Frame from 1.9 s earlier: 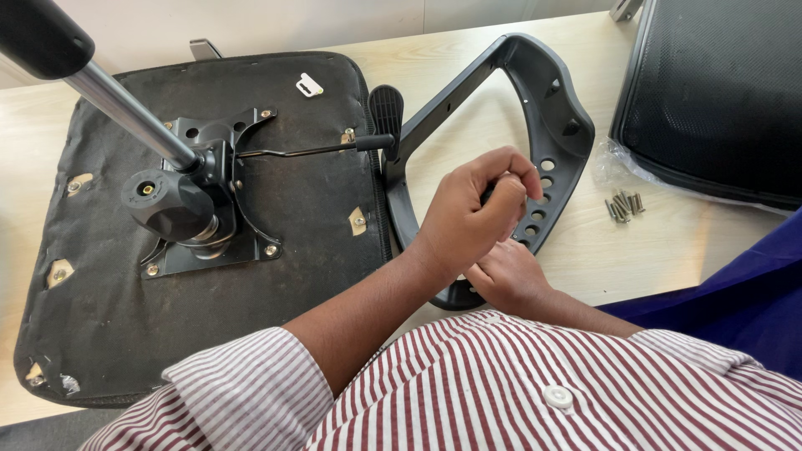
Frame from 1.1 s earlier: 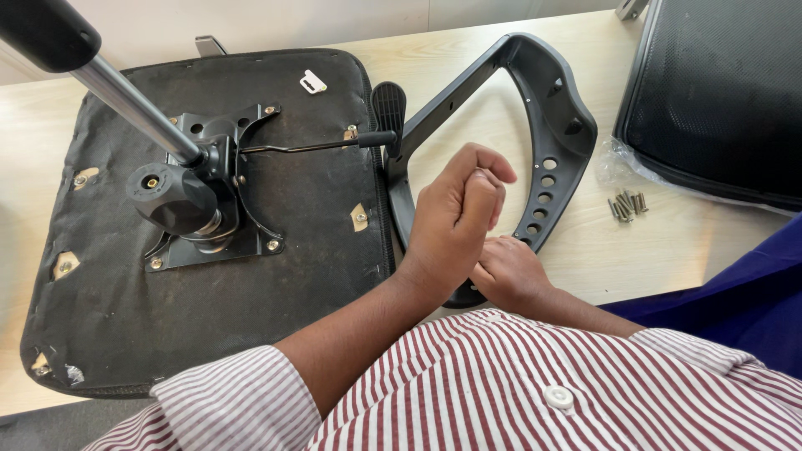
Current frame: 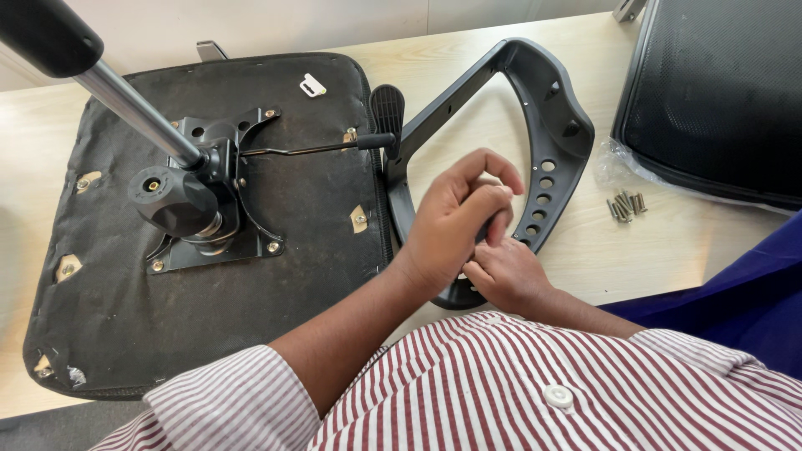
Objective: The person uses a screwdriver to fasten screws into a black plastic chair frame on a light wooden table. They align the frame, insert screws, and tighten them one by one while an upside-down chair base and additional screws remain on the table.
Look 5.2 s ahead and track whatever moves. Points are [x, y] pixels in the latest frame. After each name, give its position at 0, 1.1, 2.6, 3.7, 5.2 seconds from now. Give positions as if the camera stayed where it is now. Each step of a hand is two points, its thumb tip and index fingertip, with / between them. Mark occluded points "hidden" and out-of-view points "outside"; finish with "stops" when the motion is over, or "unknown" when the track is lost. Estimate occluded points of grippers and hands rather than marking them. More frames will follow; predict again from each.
black plastic chair armrest frame: [563, 163] [560, 166] [566, 169] [558, 200] [576, 181]
black-handled screwdriver: [482, 215] [365, 204] [376, 228] [404, 263] [497, 127]
left hand: [503, 191]/[515, 193] [364, 121]/[373, 131] [426, 198]/[422, 203] [425, 271]/[410, 275] [529, 77]/[521, 88]
right hand: [467, 266]/[471, 265] [459, 249]/[462, 264] [561, 205]/[604, 177] [555, 229]/[567, 214] [566, 223]/[590, 211]

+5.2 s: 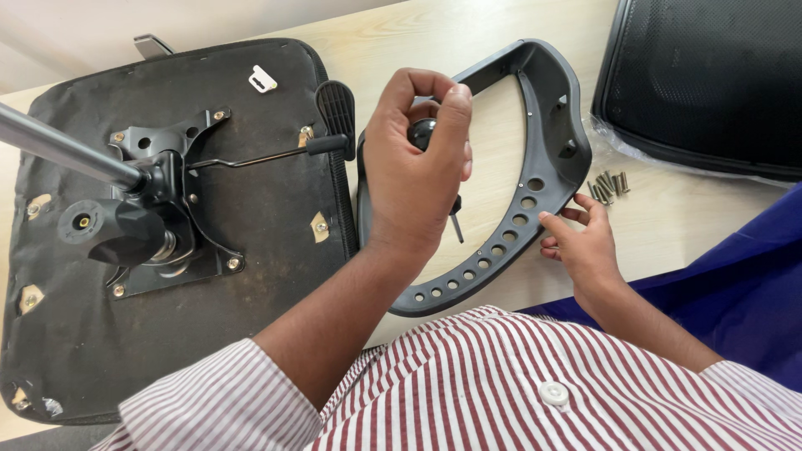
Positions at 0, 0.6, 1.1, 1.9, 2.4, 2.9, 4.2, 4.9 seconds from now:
black-handled screwdriver: [432, 150] [471, 154] [476, 159] [480, 165] [498, 172] [494, 180] stops
left hand: [462, 92]/[458, 100] [512, 114]/[506, 118] [515, 121]/[509, 125] [519, 134]/[514, 137] [541, 141]/[544, 142] [544, 154]/[522, 126] [523, 172]/[518, 145] [521, 167]/[511, 115]
right hand: [543, 218]/[573, 199] [543, 215]/[567, 198] [544, 217]/[568, 199] [545, 217]/[568, 200] [518, 217]/[520, 198] [487, 260]/[485, 242] [487, 253]/[480, 239] [488, 254]/[478, 237]

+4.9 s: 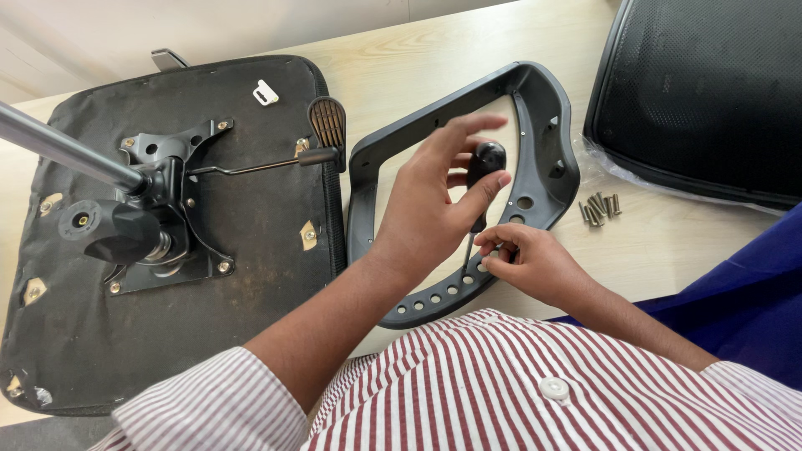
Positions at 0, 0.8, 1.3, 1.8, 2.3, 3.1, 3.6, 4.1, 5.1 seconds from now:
black plastic chair armrest frame: [538, 194] [537, 196] [538, 205] [542, 215] [528, 222] stops
black-handled screwdriver: [480, 190] [479, 201] [472, 204] [474, 211] [468, 220] [450, 211] [472, 209] [477, 210] [467, 205]
left hand: [511, 178]/[503, 129] [504, 200]/[492, 161] [509, 197]/[497, 170] [503, 204]/[503, 172] [495, 224]/[484, 176] [481, 222]/[471, 175] [481, 226]/[473, 180] [496, 230]/[484, 178] [484, 234]/[480, 211]
right hand: [487, 266]/[478, 249] [483, 267]/[483, 255] [483, 268]/[477, 250] [479, 270]/[472, 252] [477, 261]/[479, 246] [480, 259]/[489, 250] [487, 249]/[494, 228] [491, 226]/[492, 205] [474, 203]/[448, 165]

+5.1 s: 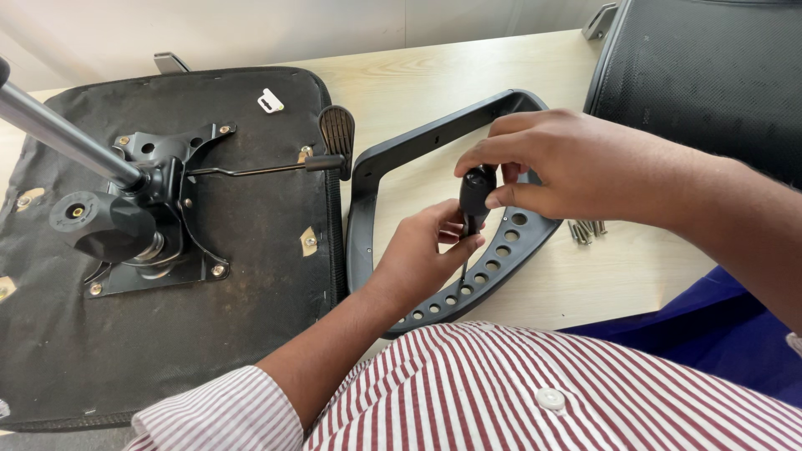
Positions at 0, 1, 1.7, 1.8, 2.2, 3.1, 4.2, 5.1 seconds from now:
black plastic chair armrest frame: [534, 223] [534, 223] [534, 223] [534, 223] [534, 223] [534, 223] [517, 251] [521, 208]
black-handled screwdriver: [472, 210] [482, 221] [475, 215] [479, 218] [474, 214] [482, 221] [472, 222] [525, 172]
left hand: [486, 240]/[481, 219] [491, 250]/[488, 236] [486, 246]/[484, 229] [487, 247]/[484, 230] [489, 243]/[485, 224] [488, 252]/[485, 238] [455, 326]/[435, 262] [449, 320]/[434, 300]
right hand: [483, 206]/[458, 170] [476, 214]/[493, 184] [493, 220]/[453, 199] [499, 218]/[464, 202] [478, 216]/[464, 187] [499, 227]/[486, 185] [451, 229]/[487, 217] [539, 155]/[538, 153]

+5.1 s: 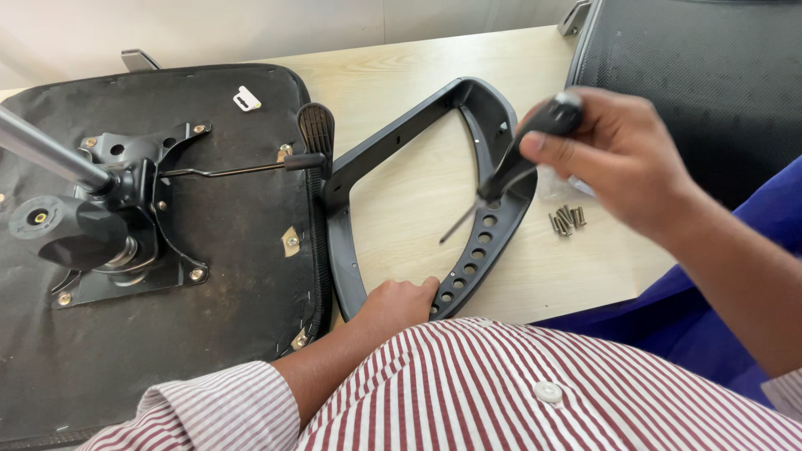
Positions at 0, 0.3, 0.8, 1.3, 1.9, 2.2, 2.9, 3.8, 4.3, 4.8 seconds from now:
black plastic chair armrest frame: [509, 203] [503, 187] [500, 182] [500, 172] [506, 162] [515, 176] [484, 158] [468, 161] stops
black-handled screwdriver: [514, 165] [547, 126] [530, 168] [507, 189] [513, 172] [526, 161] [515, 165] [543, 148] [528, 147] [510, 134]
left hand: [441, 317]/[425, 297] [475, 318]/[436, 292] [432, 230]/[418, 211] [398, 229]/[381, 184] [398, 221]/[384, 191] [382, 216]/[369, 195] [391, 275]/[375, 263] [447, 183]/[449, 189] [453, 187]/[459, 190] [456, 188]/[459, 189]
right hand: [528, 147]/[526, 146] [554, 110]/[561, 109] [592, 142]/[567, 152] [570, 160]/[545, 184] [571, 145]/[549, 166] [586, 129]/[564, 152] [565, 124]/[539, 144] [605, 114]/[584, 127] [565, 118]/[559, 124] [514, 128]/[519, 120]

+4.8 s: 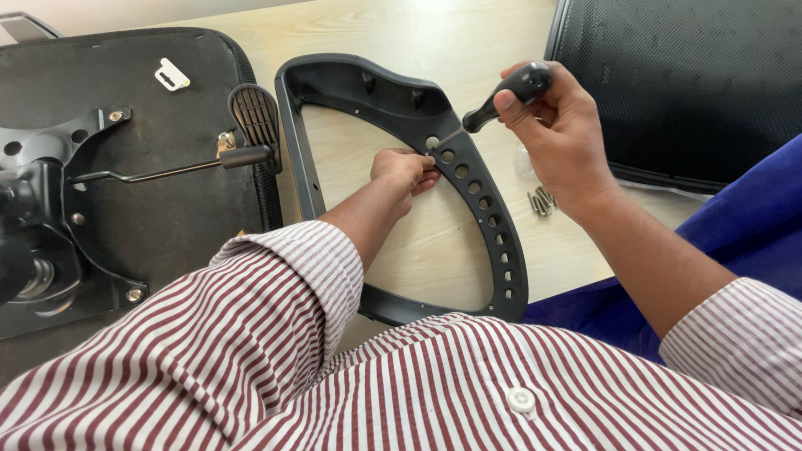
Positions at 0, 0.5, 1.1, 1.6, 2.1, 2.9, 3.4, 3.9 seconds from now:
black-handled screwdriver: [491, 108] [478, 107] [463, 111] [446, 95] [441, 91] [415, 108] [447, 105] [460, 115]
right hand: [496, 101]/[502, 88] [474, 104]/[483, 87] [455, 115]/[469, 89] [423, 97]/[477, 73] [433, 103]/[458, 57] [427, 117]/[409, 99] [477, 97]/[445, 96] [495, 111]/[459, 112]

